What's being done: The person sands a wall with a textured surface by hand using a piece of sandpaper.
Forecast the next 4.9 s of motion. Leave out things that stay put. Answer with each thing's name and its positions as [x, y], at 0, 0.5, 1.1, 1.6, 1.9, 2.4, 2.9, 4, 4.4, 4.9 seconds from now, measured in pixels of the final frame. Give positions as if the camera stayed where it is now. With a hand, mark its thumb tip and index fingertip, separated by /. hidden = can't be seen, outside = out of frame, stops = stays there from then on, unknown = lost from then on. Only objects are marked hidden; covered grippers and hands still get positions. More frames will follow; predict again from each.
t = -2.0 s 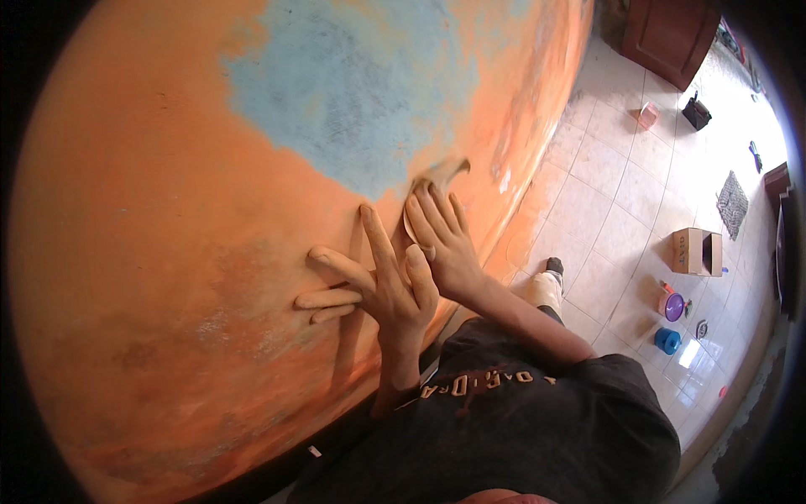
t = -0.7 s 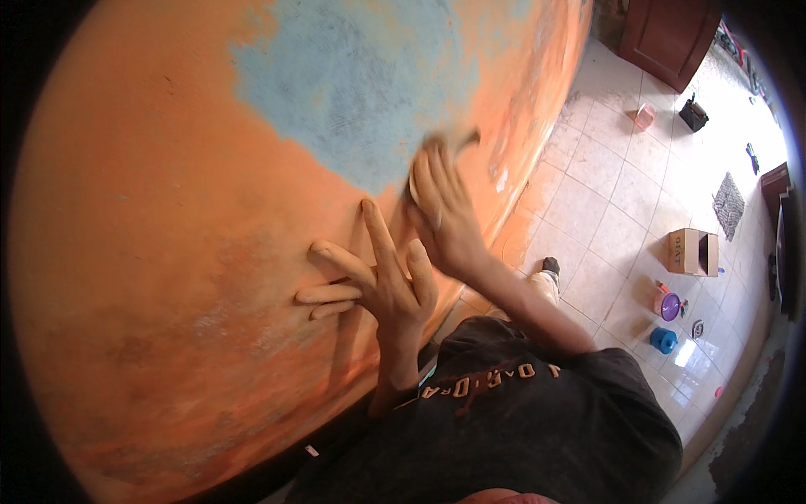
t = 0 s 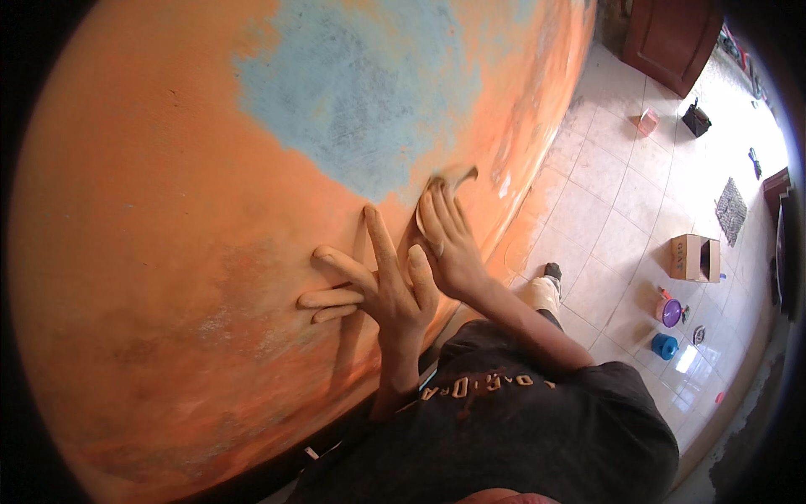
folded tan sandpaper sheet: [443, 188] [451, 136] [420, 144] [479, 76] [494, 67] outside outside outside outside hidden
right hand: [413, 236]/[421, 191] [421, 183]/[428, 133] [425, 187]/[401, 165] [475, 125]/[453, 105] [499, 107]/[483, 81] [543, 15]/outside outside outside outside unknown

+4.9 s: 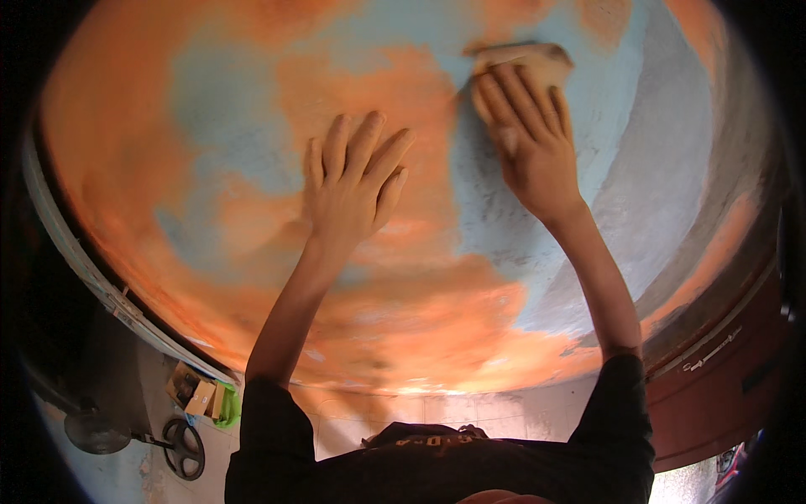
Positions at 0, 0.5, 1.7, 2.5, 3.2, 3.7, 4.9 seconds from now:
folded tan sandpaper sheet: [519, 68] [323, 41] [271, 209] [371, 247] [497, 273] [570, 304] [632, 246]
left hand: [395, 169]/[406, 135] [243, 182]/[245, 154] [231, 250]/[229, 229] [229, 261]/[221, 241] [417, 284]/[415, 249] [507, 305]/[512, 277] [552, 302]/[558, 276]
right hand: [499, 127]/[483, 85] [335, 104]/[293, 69] [289, 234]/[263, 217] [372, 284]/[351, 266] [471, 293]/[480, 265] [549, 312]/[568, 295] [610, 266]/[631, 240]

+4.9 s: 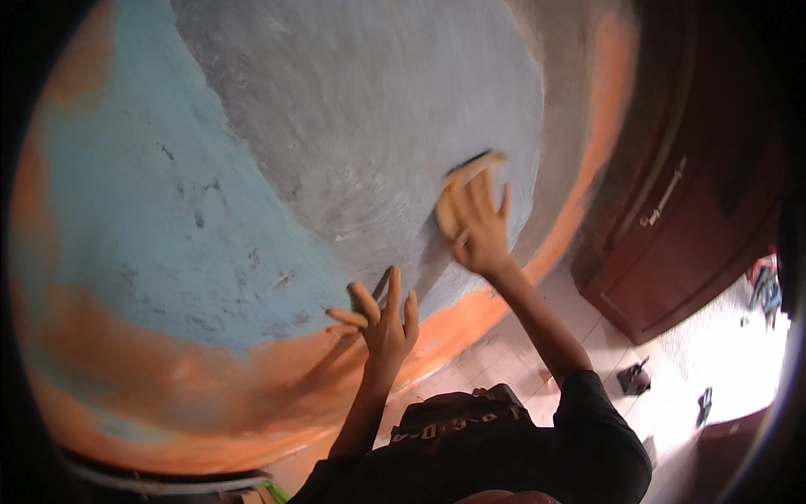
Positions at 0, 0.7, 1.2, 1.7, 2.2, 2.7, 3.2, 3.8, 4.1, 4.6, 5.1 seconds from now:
folded tan sandpaper sheet: [463, 186] [257, 127] [212, 167] [279, 293] [198, 377] [226, 388] [147, 407] [178, 424] [134, 415] [138, 421] [104, 412]
left hand: [408, 298]/[394, 272] [350, 148]/[275, 116] [304, 128]/[174, 173] [317, 280]/[263, 294] [240, 355]/[203, 370] [247, 378]/[216, 386] [168, 398]/[148, 404] [185, 416]/[165, 422] [155, 413]/[136, 417] [153, 423]/[132, 418] [120, 414]/[101, 408]
right hand: [449, 225]/[456, 181] [324, 189]/[286, 185] [405, 163]/[367, 154] [355, 219]/[316, 213] [250, 331]/[219, 329] [242, 362]/[220, 364] [231, 392]/[220, 394] [181, 409]/[171, 405] [182, 412]/[165, 410] [182, 410]/[170, 408] [184, 415]/[172, 410]

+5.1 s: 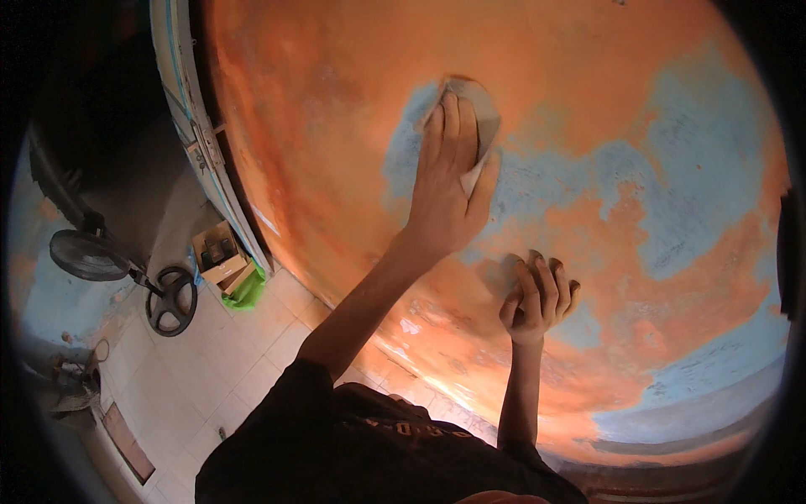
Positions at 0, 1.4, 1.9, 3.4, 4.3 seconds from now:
folded tan sandpaper sheet: [466, 123] [463, 168] [494, 197] [530, 189] [523, 195]
left hand: [495, 174]/[471, 116] [458, 226]/[478, 162] [426, 227]/[482, 210] [424, 202]/[438, 174] [418, 217]/[433, 187]
right hand: [526, 289]/[520, 266] [465, 240]/[464, 207] [454, 220]/[491, 207] [479, 194]/[519, 162] [473, 204]/[508, 165]

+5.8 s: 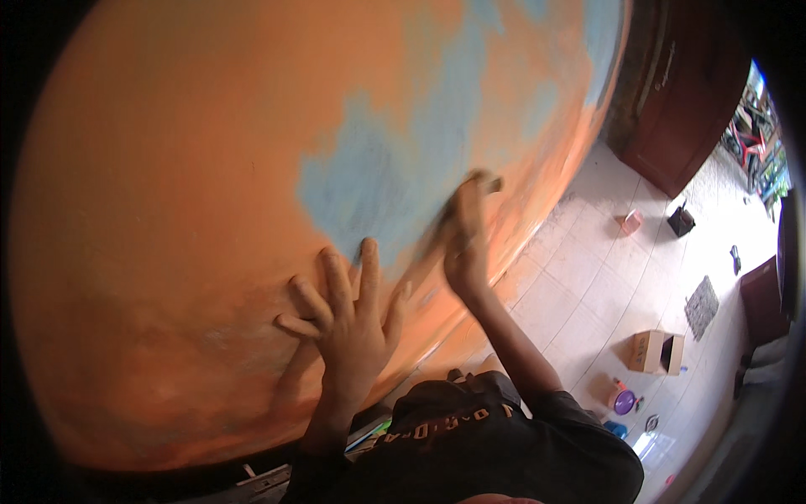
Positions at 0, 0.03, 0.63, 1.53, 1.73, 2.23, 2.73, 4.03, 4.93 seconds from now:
folded tan sandpaper sheet: [475, 192] [452, 212] [415, 265] [441, 240] [441, 255] [480, 218] [459, 244] [519, 146] [520, 154]
left hand: [399, 291]/[367, 249] [401, 292]/[370, 249] [404, 315]/[369, 259] [410, 310]/[375, 258] [410, 314]/[374, 259] [423, 300]/[384, 249] [438, 268]/[396, 228] [431, 257]/[400, 229] [437, 263]/[405, 230]
right hand: [443, 232]/[437, 204] [430, 246]/[421, 219] [404, 298]/[399, 272] [429, 269]/[429, 239] [424, 280]/[423, 255] [445, 238]/[469, 208] [432, 271]/[440, 240] [494, 167]/[513, 131] [485, 173]/[510, 142]

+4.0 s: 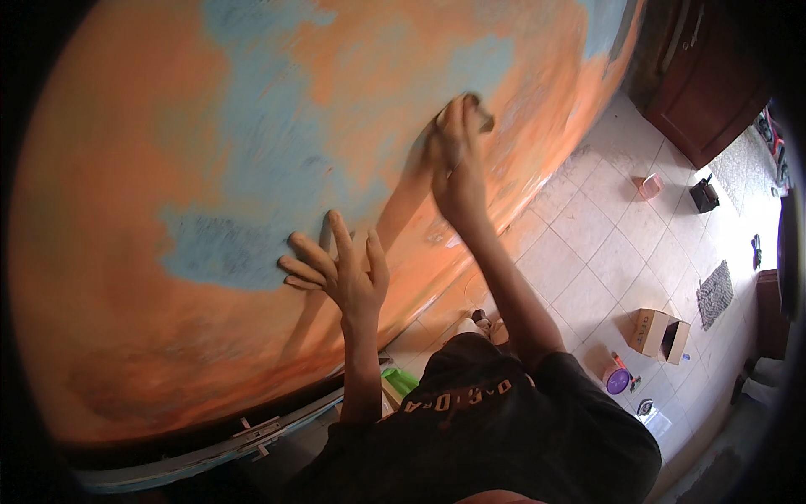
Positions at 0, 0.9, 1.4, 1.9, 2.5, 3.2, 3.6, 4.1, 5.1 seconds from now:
folded tan sandpaper sheet: [465, 118] [469, 126] [431, 184] [432, 183] [457, 135] [431, 143] [424, 144] [405, 187] [423, 159]
right hand: [436, 143]/[455, 102] [427, 149]/[458, 112] [403, 207]/[422, 174] [403, 209]/[418, 175] [414, 161]/[446, 119] [399, 182]/[412, 136] [392, 181]/[403, 134] [386, 214]/[382, 176] [405, 198]/[403, 165]

